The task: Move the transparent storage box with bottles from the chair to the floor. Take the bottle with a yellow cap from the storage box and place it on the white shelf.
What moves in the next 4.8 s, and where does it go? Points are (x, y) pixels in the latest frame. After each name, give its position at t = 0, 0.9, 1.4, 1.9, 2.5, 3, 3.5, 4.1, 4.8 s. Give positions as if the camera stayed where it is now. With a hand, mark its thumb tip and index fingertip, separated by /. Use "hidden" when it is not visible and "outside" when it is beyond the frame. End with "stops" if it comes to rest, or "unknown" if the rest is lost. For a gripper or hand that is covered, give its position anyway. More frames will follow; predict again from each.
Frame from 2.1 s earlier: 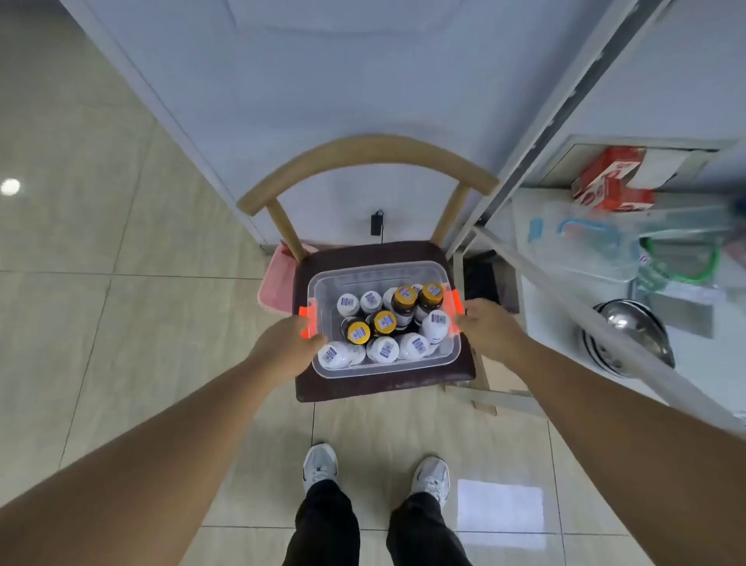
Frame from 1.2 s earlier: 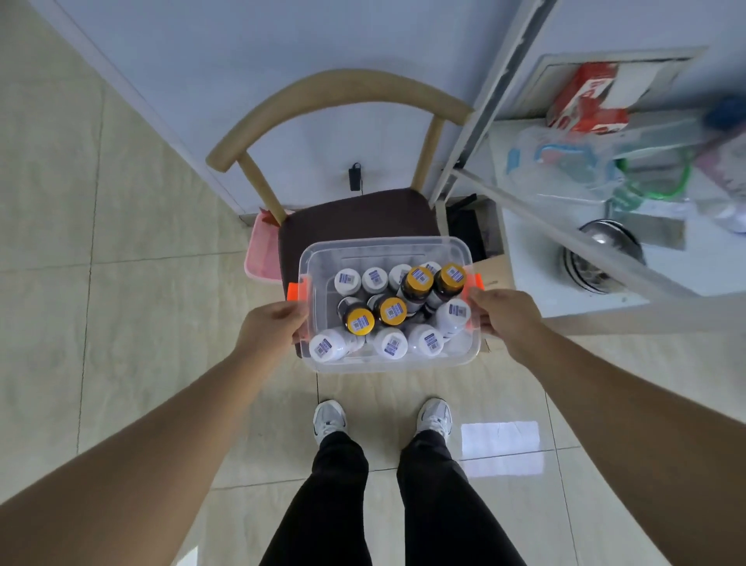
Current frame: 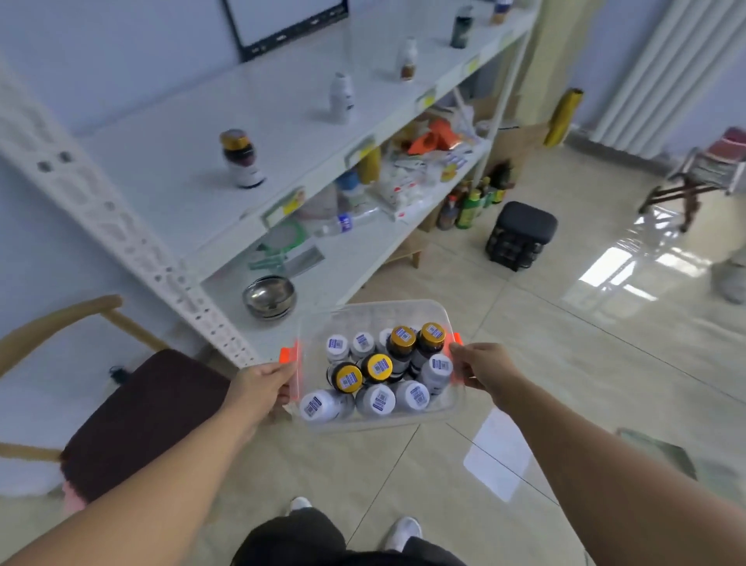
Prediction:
transparent storage box with orange latches: (375, 365) (570, 196) (610, 144) (588, 135) (557, 172) (550, 187) (550, 183) (551, 175) (551, 175)
dark bottle with yellow cap: (344, 376) (538, 201) (580, 153) (565, 144) (539, 178) (533, 193) (533, 189) (532, 193) (539, 165)
dark bottle with yellow cap: (375, 366) (564, 207) (601, 157) (581, 148) (551, 181) (544, 196) (544, 192) (542, 194) (552, 170)
dark bottle with yellow cap: (401, 344) (591, 205) (622, 154) (598, 148) (564, 181) (556, 197) (555, 193) (557, 191) hidden
dark bottle with yellow cap: (429, 341) (619, 211) (645, 155) (616, 149) (578, 182) (569, 198) (568, 194) (569, 193) hidden
white bottle with white cap: (377, 400) (556, 219) (598, 165) (578, 154) (548, 187) (541, 202) (542, 197) (538, 185) (533, 171)
white bottle with white cap: (411, 396) (583, 227) (622, 169) (596, 157) (563, 189) (554, 204) (554, 199) (551, 188) (548, 175)
white bottle with white cap: (322, 406) (514, 208) (560, 159) (550, 147) (528, 178) (522, 193) (523, 190) hidden hidden
white bottle with white cap: (436, 372) (611, 228) (642, 168) (612, 157) (575, 189) (566, 205) (565, 200) (568, 200) hidden
left hand: (295, 365)/(300, 375) (516, 174)/(511, 185) (555, 135)/(554, 142) (545, 132)/(542, 138) (521, 167)/(521, 170) (514, 184)/(517, 184) (517, 181)/(512, 183) (531, 195)/(533, 190) (543, 167)/(541, 167)
right hand: (449, 345)/(452, 365) (632, 221)/(622, 241) (654, 166)/(653, 176) (625, 154)/(623, 160) (586, 187)/(583, 194) (577, 204)/(574, 209) (579, 193)/(581, 196) (542, 194)/(545, 194) (549, 169)/(550, 170)

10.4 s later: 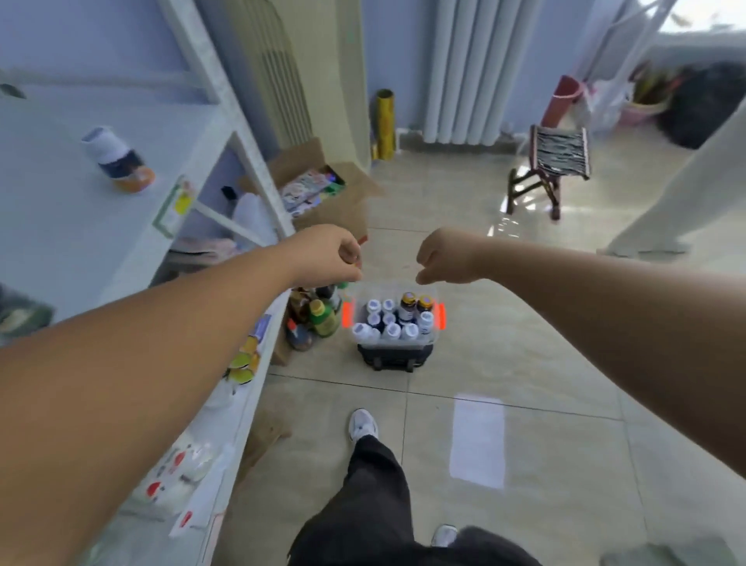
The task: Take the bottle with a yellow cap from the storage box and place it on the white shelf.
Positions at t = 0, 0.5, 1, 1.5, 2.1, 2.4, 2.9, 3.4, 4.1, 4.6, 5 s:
dark bottle with yellow cap: (407, 307) (407, 307) (407, 307) (412, 306) (382, 256) (349, 164) (164, 2) outside hidden hidden hidden
dark bottle with yellow cap: (424, 307) (424, 307) (424, 307) (422, 306) (401, 256) (375, 167) (245, 9) outside hidden hidden hidden
left hand: (364, 276)/(359, 255) (392, 276)/(391, 268) (406, 303)/(401, 294) (415, 312)/(411, 303) (390, 267)/(382, 261) (357, 177)/(349, 169) (187, 18)/(169, 9) outside unknown
right hand: (415, 275)/(430, 274) (438, 284)/(452, 281) (427, 295)/(431, 294) (418, 308)/(425, 304) (397, 262)/(401, 258) (369, 171)/(380, 165) (239, 17)/(258, 3) outside unknown

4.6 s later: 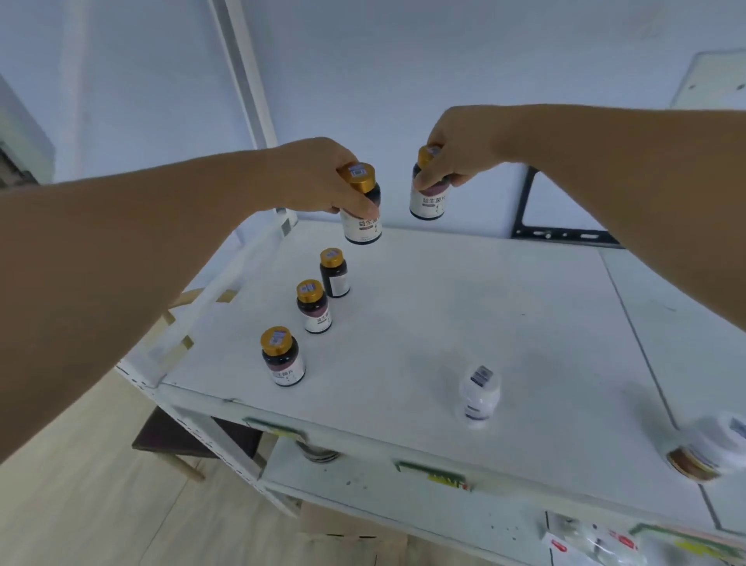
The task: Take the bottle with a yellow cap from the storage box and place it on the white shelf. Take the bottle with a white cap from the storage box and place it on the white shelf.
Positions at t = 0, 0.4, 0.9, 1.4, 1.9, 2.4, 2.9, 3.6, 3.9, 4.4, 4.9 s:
dark bottle with yellow cap: (361, 204) (352, 215) (353, 240) (353, 247) stops
dark bottle with yellow cap: (429, 184) (389, 198) (367, 217) (362, 221) stops
left hand: (377, 210)/(362, 199) (364, 220)/(353, 211) (359, 245)/(355, 235) (358, 254)/(356, 241) (352, 223)/(340, 212) (376, 199)/(372, 174) (620, 237)/(635, 198) unknown
right hand: (417, 184)/(444, 181) (379, 199)/(400, 192) (358, 216)/(374, 206) (354, 225)/(366, 216) (353, 200)/(375, 195) (402, 204)/(415, 183) (679, 242)/(734, 245) unknown

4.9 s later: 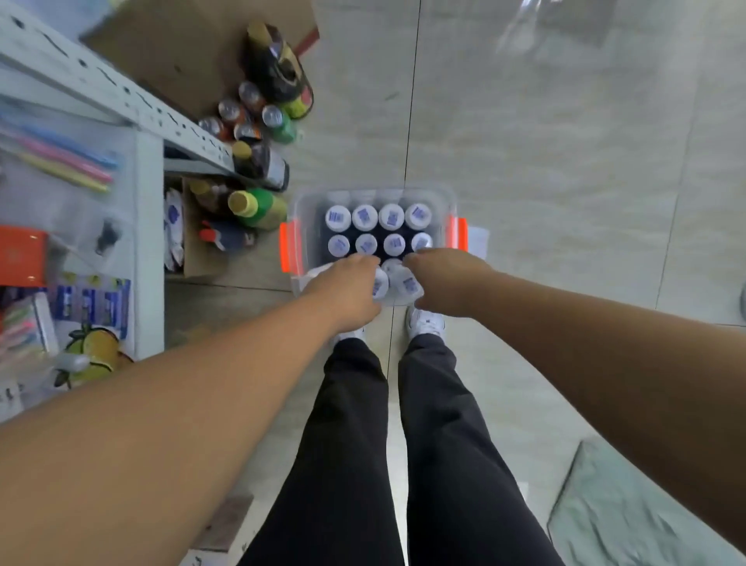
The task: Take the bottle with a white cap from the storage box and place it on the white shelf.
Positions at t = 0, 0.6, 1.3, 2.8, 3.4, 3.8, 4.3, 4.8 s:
white bottle with white cap: (378, 284) (376, 267) (337, 146) hidden hidden hidden hidden hidden
white bottle with white cap: (403, 282) (394, 269) (407, 136) hidden hidden hidden hidden hidden
left hand: (371, 303)/(373, 274) (377, 277)/(375, 254) (366, 178)/(326, 170) unknown
right hand: (420, 296)/(415, 275) (404, 275)/(399, 264) (389, 164)/(419, 148) unknown

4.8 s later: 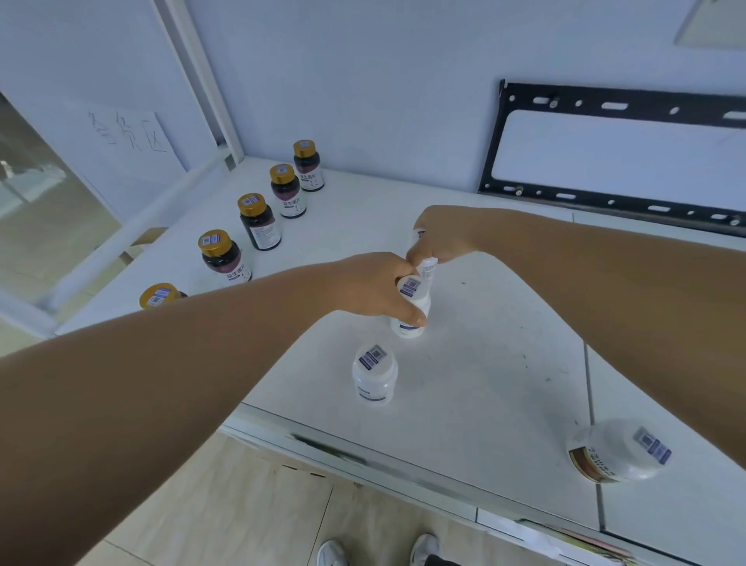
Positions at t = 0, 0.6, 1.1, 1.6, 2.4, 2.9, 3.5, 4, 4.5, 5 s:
left hand: (424, 318)/(418, 299) (431, 281)/(404, 279) (512, 250)/(528, 231) outside outside outside outside outside outside outside
right hand: (413, 263)/(434, 250) (410, 231)/(450, 246) (602, 281)/(607, 249) unknown

